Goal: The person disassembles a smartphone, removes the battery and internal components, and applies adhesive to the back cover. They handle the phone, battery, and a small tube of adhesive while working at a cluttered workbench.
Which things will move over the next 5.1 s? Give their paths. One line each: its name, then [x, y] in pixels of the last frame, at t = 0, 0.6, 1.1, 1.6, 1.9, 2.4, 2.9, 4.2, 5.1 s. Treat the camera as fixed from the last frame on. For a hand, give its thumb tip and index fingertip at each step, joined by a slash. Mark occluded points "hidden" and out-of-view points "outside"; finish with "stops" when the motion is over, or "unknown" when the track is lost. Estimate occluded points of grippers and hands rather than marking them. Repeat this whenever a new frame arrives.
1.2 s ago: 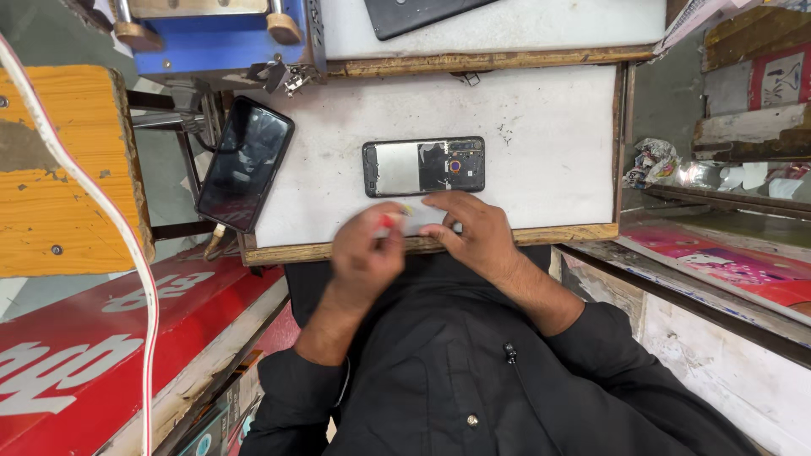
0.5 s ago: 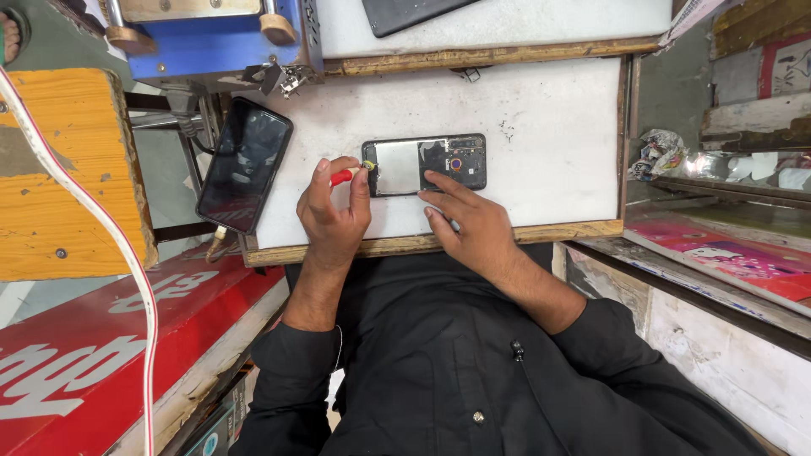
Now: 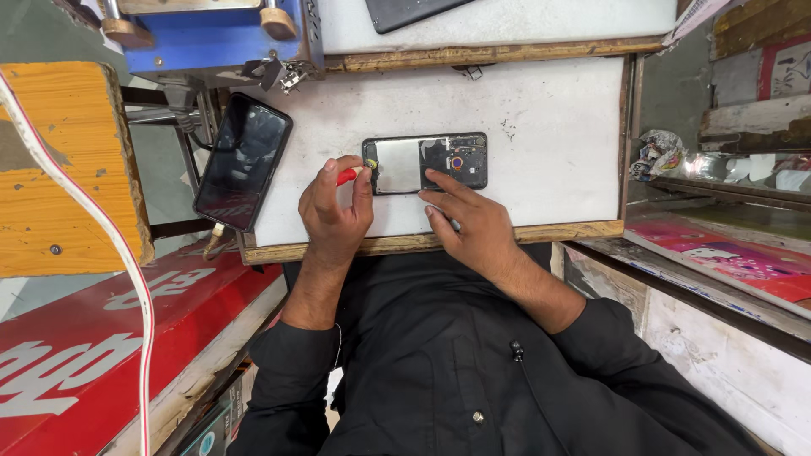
small red screwdriver: [350, 174] [351, 174] [361, 166] [372, 157] [367, 153] [374, 159] [373, 157] [370, 172] [251, 173]
left hand: [368, 169]/[334, 162] [367, 168]/[336, 164] [378, 169]/[387, 135] [381, 167]/[381, 128] [372, 148]/[371, 120] [382, 156]/[375, 132] [378, 154]/[373, 129] [371, 175]/[360, 143] [293, 183]/[232, 146]
right hand: [430, 210]/[424, 196] [430, 211]/[424, 196] [434, 394]/[427, 402] outside/[436, 442] outside [436, 264]/[431, 252] [486, 200]/[485, 189] [492, 189]/[488, 139] [491, 181]/[483, 141]

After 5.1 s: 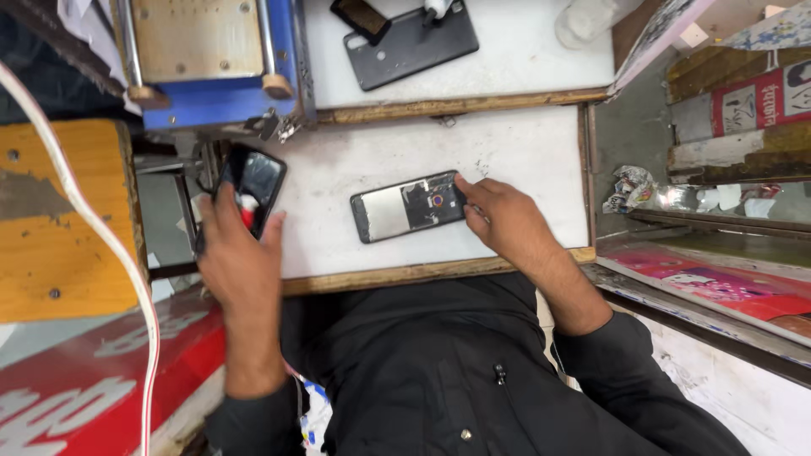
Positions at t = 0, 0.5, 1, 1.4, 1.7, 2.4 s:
small red screwdriver: [247, 213] [378, 224] stops
left hand: [286, 220]/[230, 189] [401, 243]/[377, 194] [404, 243]/[381, 199] stops

